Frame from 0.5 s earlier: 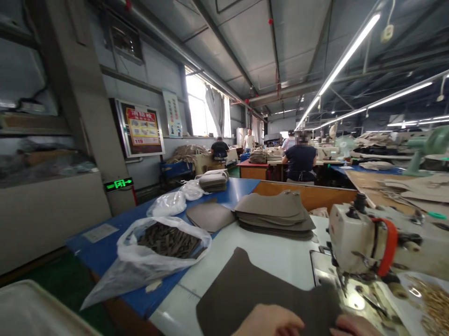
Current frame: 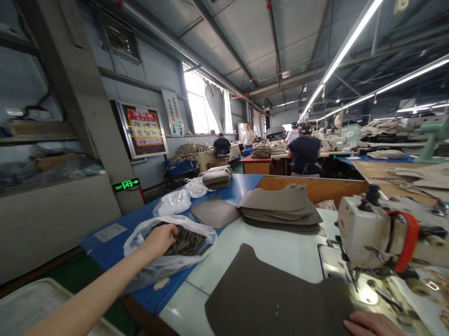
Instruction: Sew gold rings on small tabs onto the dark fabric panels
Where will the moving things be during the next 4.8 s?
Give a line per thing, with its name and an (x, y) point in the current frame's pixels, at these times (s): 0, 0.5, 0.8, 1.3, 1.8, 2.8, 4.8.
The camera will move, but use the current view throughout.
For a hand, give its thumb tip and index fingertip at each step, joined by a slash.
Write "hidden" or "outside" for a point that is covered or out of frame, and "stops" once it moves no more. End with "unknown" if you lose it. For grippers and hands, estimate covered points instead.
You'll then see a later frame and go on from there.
dark fabric panel: (273, 298) (272, 304) (272, 278) stops
small dark fabric tab: hidden (218, 253) (360, 318) (345, 286) (351, 289) (356, 293) (355, 299)
left hand: (173, 240)/(177, 238) (217, 246)/(215, 242) (349, 321)/outside (349, 292)/(347, 297) (350, 292)/(350, 299) (353, 296)/(350, 302) (360, 298)/(347, 299)

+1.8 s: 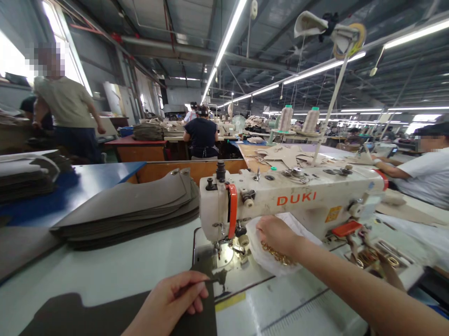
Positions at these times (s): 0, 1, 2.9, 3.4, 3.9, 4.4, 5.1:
small dark fabric tab: (210, 279) (209, 285) (207, 293) (209, 291) (206, 301) (198, 302) (204, 295)
gold ring: hidden (216, 281) hidden hidden (209, 297) (202, 300) (206, 290)
left hand: (206, 286)/(210, 289) (207, 290)/(206, 297) (209, 292)/(202, 297) (211, 294)/(201, 298) (209, 291)/(204, 300) (208, 301)/(200, 300) (204, 305)/(193, 303)

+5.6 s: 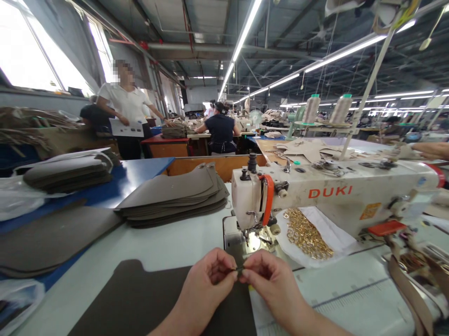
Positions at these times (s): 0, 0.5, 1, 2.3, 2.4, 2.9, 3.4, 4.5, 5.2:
dark fabric panel: (165, 303) (165, 303) (157, 315) (157, 321) (157, 321) (160, 321) (159, 318) (159, 321) (172, 302)
small dark fabric tab: (239, 272) (240, 270) (241, 270) (245, 268) (245, 269) (249, 271) (244, 272) (244, 270) (248, 255)
left hand: (236, 277)/(230, 272) (236, 276)/(231, 274) (226, 275)/(234, 266) (238, 268)/(243, 279) (238, 268)/(244, 279) (241, 269)/(244, 278) (240, 268)/(245, 277) (242, 268)/(245, 275) (245, 254)/(251, 259)
right hand: (242, 275)/(245, 272) (248, 274)/(244, 282) (247, 273)/(248, 277) (251, 273)/(247, 276) (251, 273)/(248, 277) (260, 288)/(257, 288) (248, 306)/(248, 302) (249, 295)/(244, 288) (253, 278)/(252, 275)

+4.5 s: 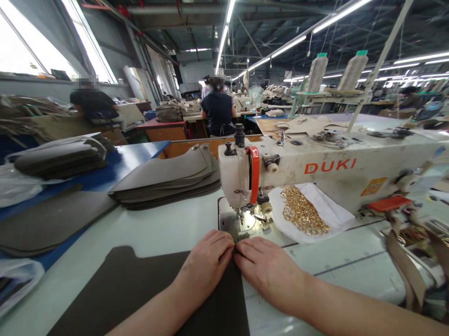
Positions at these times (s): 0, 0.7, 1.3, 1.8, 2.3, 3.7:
dark fabric panel: (154, 292) (168, 274) (181, 251) (180, 252) (178, 264) (176, 254)
small dark fabric tab: (235, 247) (240, 234) (242, 220) stops
left hand: (233, 246)/(236, 252) (236, 233)/(243, 237) (239, 219)/(244, 222) (239, 218)/(244, 221) (239, 221)/(244, 224) (234, 222)/(241, 223)
right hand: (241, 269)/(236, 263) (246, 253)/(244, 251) (249, 238)/(246, 236) (251, 237)/(245, 235) (249, 240)/(244, 236) (247, 238)/(243, 236)

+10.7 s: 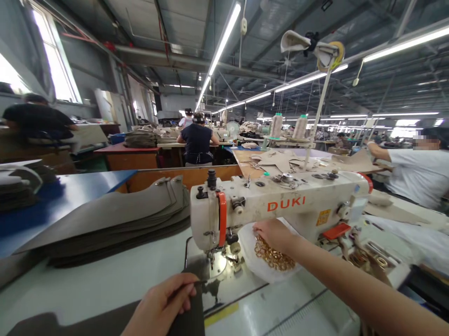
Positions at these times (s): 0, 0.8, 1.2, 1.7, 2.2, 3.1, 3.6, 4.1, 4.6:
dark fabric panel: (112, 325) (112, 325) (112, 325) (112, 325) (112, 325) (112, 325) (112, 325) (112, 325) outside
small dark fabric tab: (199, 283) (207, 286) (204, 294) (203, 299) (194, 295) (195, 308) (199, 299) (201, 298) (204, 300)
gold ring: hidden (239, 267) (210, 294) (199, 300) (199, 293) (194, 312) (197, 303) stops
left hand: (188, 288)/(197, 287) (198, 292)/(204, 293) (196, 299)/(201, 301) (199, 305)/(196, 303) (195, 287)/(195, 286) (194, 315)/(188, 313) (199, 308)/(192, 301) (196, 307)/(195, 303) (183, 322)/(189, 294)
right hand: (257, 230)/(259, 235) (242, 267)/(238, 271) (207, 299)/(208, 300) (201, 299)/(203, 299) (199, 292)/(205, 290) (202, 307)/(201, 316) (202, 303)/(206, 309) (206, 303)/(204, 309) (211, 305)/(207, 307)

